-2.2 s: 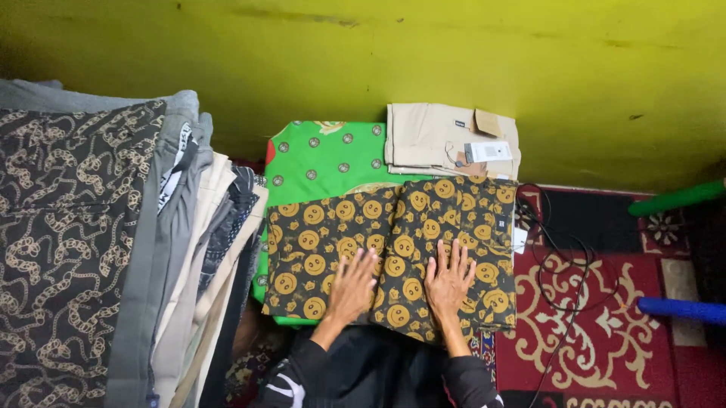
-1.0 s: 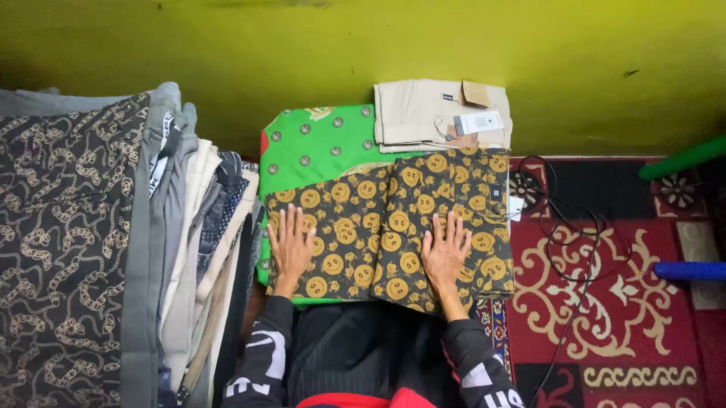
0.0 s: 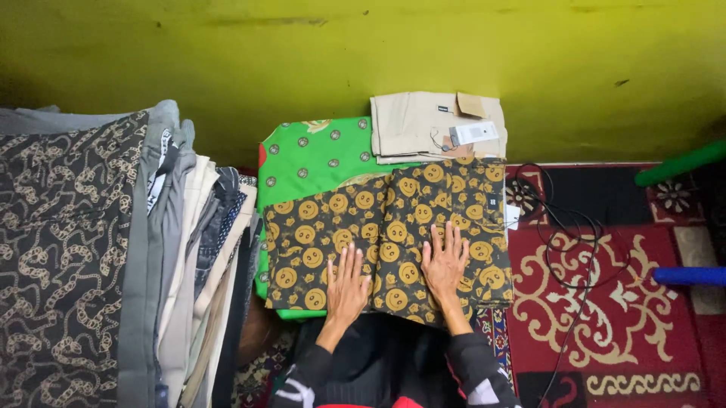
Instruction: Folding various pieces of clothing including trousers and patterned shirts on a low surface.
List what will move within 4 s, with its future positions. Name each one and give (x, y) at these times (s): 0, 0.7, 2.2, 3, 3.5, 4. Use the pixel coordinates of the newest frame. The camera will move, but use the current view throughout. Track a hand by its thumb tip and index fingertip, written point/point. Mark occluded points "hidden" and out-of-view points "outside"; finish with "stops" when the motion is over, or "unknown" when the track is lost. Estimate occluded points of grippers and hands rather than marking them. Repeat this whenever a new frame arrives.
black trousers with yellow smiley print: (388, 243) (387, 240) (375, 233) (380, 228) (376, 232) (380, 228)
left hand: (370, 275)/(359, 251) (370, 311)/(368, 269) (428, 253)/(441, 235) (462, 240)/(449, 220) (483, 254)/(451, 220) (483, 250)/(451, 221)
right hand: (426, 241)/(433, 226) (432, 292)/(462, 261) (456, 230)/(460, 217) (455, 261)/(467, 272) (468, 267)/(477, 267) (449, 265)/(451, 265)

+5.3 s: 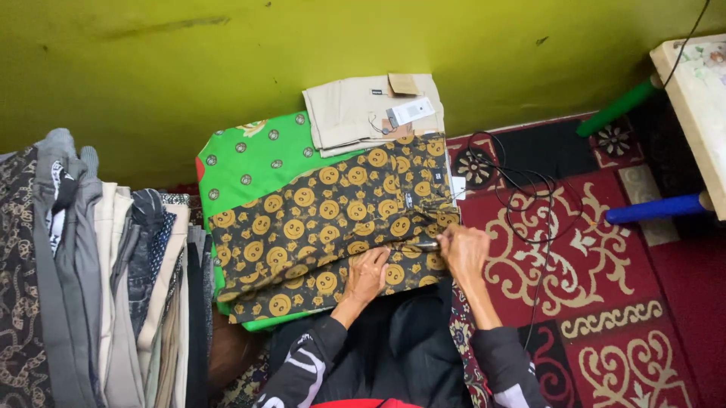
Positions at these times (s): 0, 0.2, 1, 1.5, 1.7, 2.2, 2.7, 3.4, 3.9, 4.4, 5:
black trousers with yellow smiley print: (335, 229) (330, 228) (340, 234) (345, 233) (340, 233) (338, 237) (340, 235) (351, 238) (357, 237) (349, 240) (361, 242)
left hand: (388, 264)/(389, 252) (390, 261)/(396, 254) (412, 262)/(410, 260) (282, 234)/(252, 224) (342, 213)/(328, 196) (413, 181)/(399, 155) (322, 214)/(292, 199) (310, 244)/(289, 234) (279, 228)/(247, 216) (272, 277)/(236, 264) (263, 288)/(230, 283)
right hand: (445, 238)/(449, 240) (426, 250)/(431, 251) (450, 246)/(459, 220) (417, 239)/(423, 219) (413, 241)/(420, 220) (415, 243)/(422, 219) (413, 242)/(419, 222) (424, 243)/(430, 221) (424, 241)/(430, 220) (389, 247)/(391, 227) (276, 238)/(273, 211)

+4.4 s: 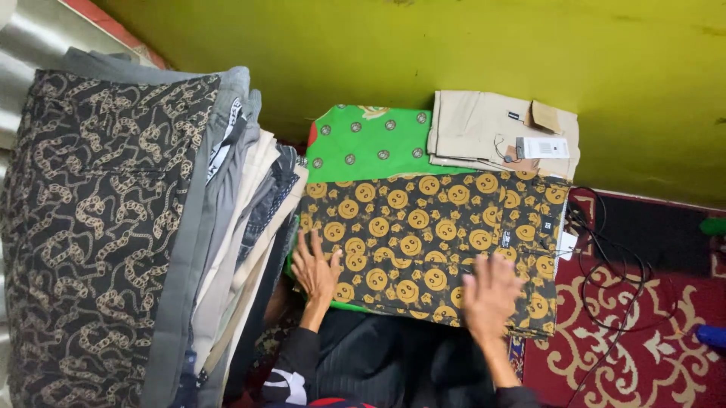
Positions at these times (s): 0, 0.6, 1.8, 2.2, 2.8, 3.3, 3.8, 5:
black trousers with yellow smiley print: (429, 249) (434, 254) (464, 250) (459, 249) (456, 245) (461, 240) (489, 246) (501, 244)
left hand: (338, 254)/(313, 229) (326, 260)/(299, 243) (393, 232)/(390, 209) (416, 236)/(400, 210) (381, 224)/(371, 197) (387, 231)/(364, 208) (443, 220)/(420, 207) (504, 249)/(492, 218)
right hand: (468, 272)/(483, 254) (354, 219)/(361, 193) (411, 289)/(438, 269) (426, 289)/(440, 272) (426, 281)/(433, 281) (434, 215)/(447, 197) (412, 284)/(453, 249) (521, 268)/(543, 256)

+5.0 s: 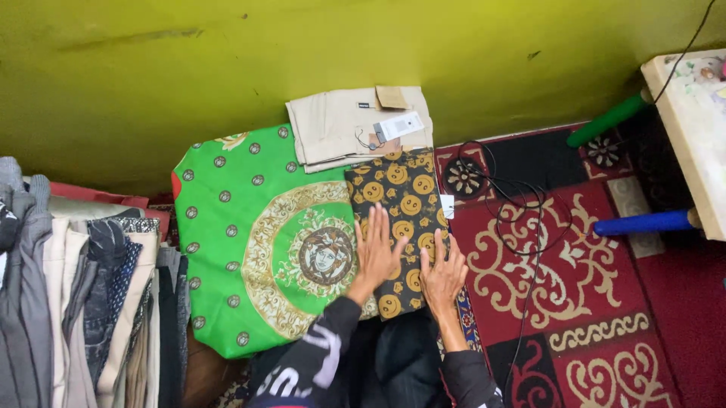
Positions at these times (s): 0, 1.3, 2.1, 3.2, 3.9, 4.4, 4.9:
black trousers with yellow smiley print: (399, 231) (403, 232) (377, 264) (337, 264) stops
left hand: (404, 235)/(385, 209) (428, 292)/(422, 256) (327, 300)/(323, 284) (335, 265)/(318, 240) (333, 269)/(309, 243) (334, 268)/(307, 242) (305, 273)/(277, 259)
right hand: (423, 248)/(437, 230) (447, 286)/(458, 285) (457, 262)/(422, 238) (347, 257)/(361, 227) (360, 234)/(373, 209) (368, 264)/(382, 236) (383, 262)/(398, 238)

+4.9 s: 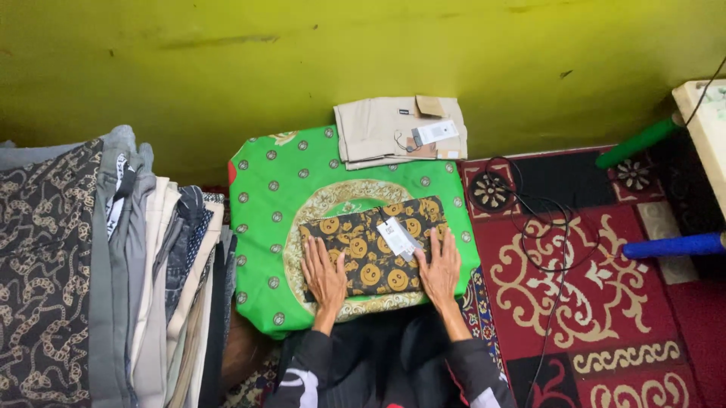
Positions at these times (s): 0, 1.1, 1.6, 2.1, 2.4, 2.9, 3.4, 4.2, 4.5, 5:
black trousers with yellow smiley print: (377, 248) (376, 249) (376, 246) (418, 138) (417, 107) (414, 85) (408, 88) (405, 86) (403, 93) (396, 101)
left hand: (344, 254)/(320, 238) (327, 259)/(298, 268) (325, 254)/(314, 258) (360, 159)/(351, 154) (361, 127)/(353, 131) (356, 113)/(352, 99) (399, 115)/(384, 94) (395, 119)/(383, 96) (383, 128)/(366, 107) (381, 132)/(367, 111)
right hand: (417, 249)/(432, 228) (432, 261)/(449, 262) (427, 258)/(434, 258) (476, 172)/(482, 173) (466, 137)/(476, 139) (449, 115)/(463, 95) (409, 109)/(412, 95) (405, 128)/(414, 106) (418, 134)/(424, 114) (389, 137)/(392, 117)

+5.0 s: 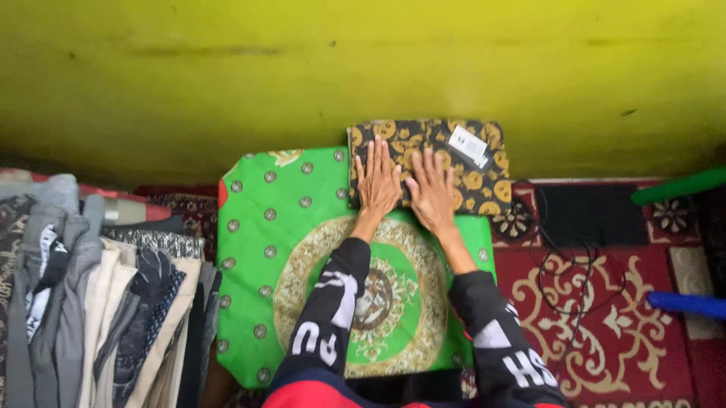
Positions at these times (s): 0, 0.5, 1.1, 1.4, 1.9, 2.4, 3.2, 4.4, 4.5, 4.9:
black trousers with yellow smiley print: (428, 167) (431, 167) (433, 181) stops
black trousers with beige chain print: (11, 244) (11, 244) (11, 244) (11, 244) outside outside outside (59, 365) (81, 366) (309, 315)
left hand: (398, 168)/(384, 142) (392, 170)/(370, 146) (389, 193)/(370, 171) (284, 349)/(275, 332) outside (45, 394)/outside outside outside outside/(167, 401) (308, 351)/(318, 343)
right hand: (407, 179)/(414, 154) (429, 193)/(442, 167) (406, 192)/(417, 166) (330, 263)/(332, 239) (17, 245)/(32, 187) (6, 193)/outside (11, 222)/(49, 162) (234, 204)/(251, 202) (281, 226)/(303, 225) (504, 345)/(506, 318)

